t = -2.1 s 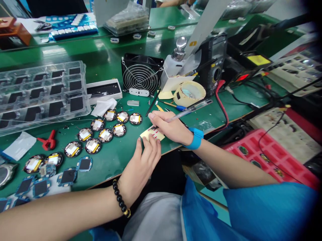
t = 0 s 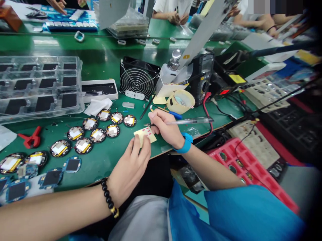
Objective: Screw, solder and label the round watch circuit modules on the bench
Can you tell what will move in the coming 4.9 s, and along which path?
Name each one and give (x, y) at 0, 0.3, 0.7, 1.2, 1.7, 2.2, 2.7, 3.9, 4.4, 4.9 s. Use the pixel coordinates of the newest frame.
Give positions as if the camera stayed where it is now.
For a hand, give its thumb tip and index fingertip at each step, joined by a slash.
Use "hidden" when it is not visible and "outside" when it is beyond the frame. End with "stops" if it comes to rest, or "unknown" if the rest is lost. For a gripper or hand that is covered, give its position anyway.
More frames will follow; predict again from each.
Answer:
clear ballpoint pen: (179, 122) (176, 119) (174, 120) stops
right hand: (148, 113)/(153, 124) (146, 114)/(154, 127) (144, 116)/(151, 129) stops

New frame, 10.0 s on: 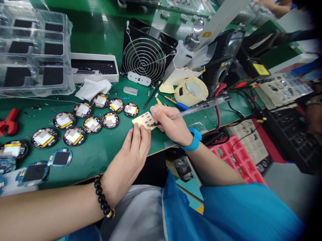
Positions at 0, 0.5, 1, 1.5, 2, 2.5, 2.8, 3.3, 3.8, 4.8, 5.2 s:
clear ballpoint pen: (189, 112) (189, 111) (189, 111) (192, 110) (191, 109) (196, 112) (188, 116) (185, 127) (189, 121) (192, 113) (191, 113)
yellow sheet of red stickers: (144, 122) (144, 122) (144, 122) (144, 122) (144, 122) (145, 121) (144, 121) (148, 128) stops
left hand: (139, 151)/(149, 132) (139, 151)/(149, 133) (139, 151)/(149, 133) (139, 151)/(149, 132) (139, 151)/(149, 133) (140, 150)/(148, 131) (141, 150)/(148, 131) (149, 152)/(151, 136) (146, 149)/(149, 132) stops
right hand: (151, 106)/(158, 123) (152, 105)/(159, 122) (151, 105)/(159, 122) (152, 105)/(161, 122) (153, 105)/(161, 122) (159, 98)/(162, 114) (155, 101)/(155, 110) (155, 107)/(154, 112) (160, 100)/(161, 110) (157, 102)/(161, 119) (156, 103)/(161, 120)

